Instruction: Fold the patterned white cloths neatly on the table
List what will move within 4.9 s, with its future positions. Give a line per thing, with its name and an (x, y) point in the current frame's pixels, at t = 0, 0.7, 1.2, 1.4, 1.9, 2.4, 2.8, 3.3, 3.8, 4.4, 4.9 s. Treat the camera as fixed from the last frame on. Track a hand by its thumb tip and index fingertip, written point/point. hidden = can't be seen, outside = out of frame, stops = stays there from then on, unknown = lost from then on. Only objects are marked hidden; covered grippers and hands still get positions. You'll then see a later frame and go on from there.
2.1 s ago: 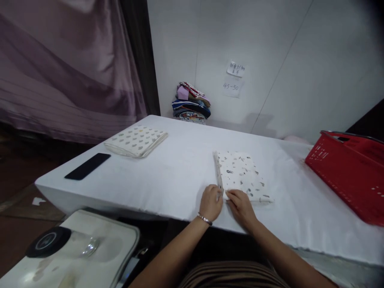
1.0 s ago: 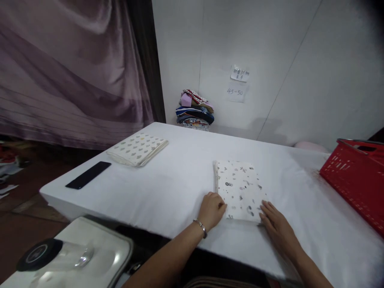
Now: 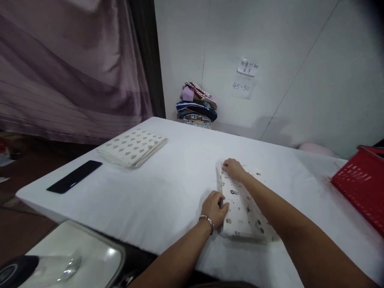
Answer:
white cloth with small cartoon prints: (245, 200) (244, 200) (243, 198) (238, 195) (240, 196) stops
right hand: (224, 168)/(224, 167) (221, 164)/(219, 164) (220, 164)/(218, 164) (216, 162)/(215, 162) (216, 163)/(215, 162) (243, 166)/(242, 162) (240, 164)/(240, 166) (215, 170)/(213, 162) (238, 171)/(239, 164) (245, 180)/(247, 172) (242, 197)/(243, 185)

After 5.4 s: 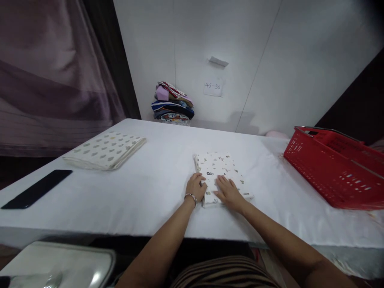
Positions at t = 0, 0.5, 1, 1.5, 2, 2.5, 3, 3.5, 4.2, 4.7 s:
left hand: (203, 184)/(206, 180) (203, 183)/(206, 180) (213, 204)/(215, 197) (212, 205)/(215, 197) (193, 201)/(200, 192) (199, 192)/(200, 194) (207, 181)/(204, 176) (204, 183)/(198, 174) (202, 185)/(201, 176) (199, 185)/(200, 174)
right hand: (214, 194)/(214, 182) (225, 210)/(220, 196) (250, 198)/(247, 184) (248, 195)/(246, 183) (242, 210)/(240, 196) (235, 206)/(231, 190) (228, 211)/(225, 195) (217, 178)/(215, 170) (208, 156)/(204, 153) (204, 154)/(204, 153)

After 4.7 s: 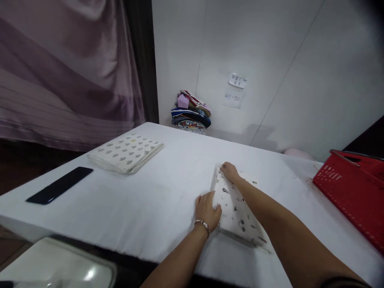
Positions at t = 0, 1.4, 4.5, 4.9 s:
white cloth with small cartoon prints: (237, 203) (239, 205) (230, 196) (230, 200)
left hand: (218, 205)/(219, 191) (219, 207)/(220, 197) (201, 180)/(197, 174) (198, 192)/(195, 186)

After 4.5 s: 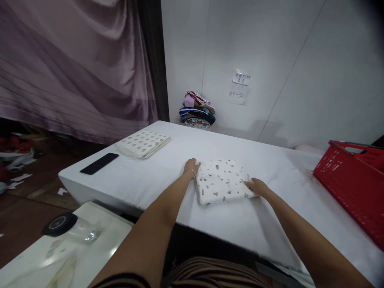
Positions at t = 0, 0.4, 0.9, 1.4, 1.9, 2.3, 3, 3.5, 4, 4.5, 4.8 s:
left hand: (199, 166)/(197, 162) (195, 173)/(193, 169) (203, 197)/(198, 187) (203, 205)/(199, 191) (202, 203)/(200, 196) (202, 201)/(200, 195) (202, 196)/(201, 192) (212, 191)/(207, 180) (211, 177)/(203, 168) (211, 176)/(203, 168) unknown

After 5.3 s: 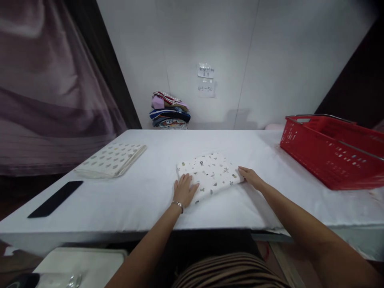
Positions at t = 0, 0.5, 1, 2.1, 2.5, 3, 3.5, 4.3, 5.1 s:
left hand: (197, 184)/(192, 176) (190, 198)/(195, 187) (183, 200)/(190, 187) (197, 178)/(188, 171) (197, 168)/(189, 162) (194, 168)/(187, 162) (194, 168)/(187, 162) (193, 168)/(187, 162) (192, 192)/(188, 181)
right hand: (238, 169)/(236, 167) (233, 177)/(237, 182) (229, 191)/(227, 180) (212, 171)/(214, 163) (210, 164)/(211, 158) (209, 161)/(209, 156) (206, 161)/(205, 155) (217, 163)/(218, 157) (236, 182)/(238, 173)

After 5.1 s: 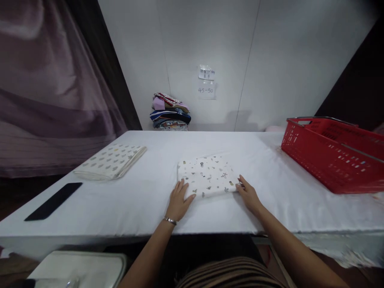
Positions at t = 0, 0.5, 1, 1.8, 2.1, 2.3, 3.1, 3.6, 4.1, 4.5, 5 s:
left hand: (193, 195)/(189, 184) (188, 201)/(189, 188) (183, 202)/(195, 189) (177, 173)/(177, 160) (179, 152)/(175, 146) (185, 160)/(183, 160) (187, 168)/(181, 162) (189, 193)/(190, 188) stops
right hand: (237, 185)/(239, 175) (241, 187)/(239, 177) (239, 189)/(228, 182) (244, 165)/(240, 155) (239, 148)/(240, 139) (226, 155)/(228, 151) (224, 162)/(228, 158) (240, 184)/(233, 181) (239, 184)/(231, 180) (238, 186)/(231, 178) (237, 181)/(231, 179)

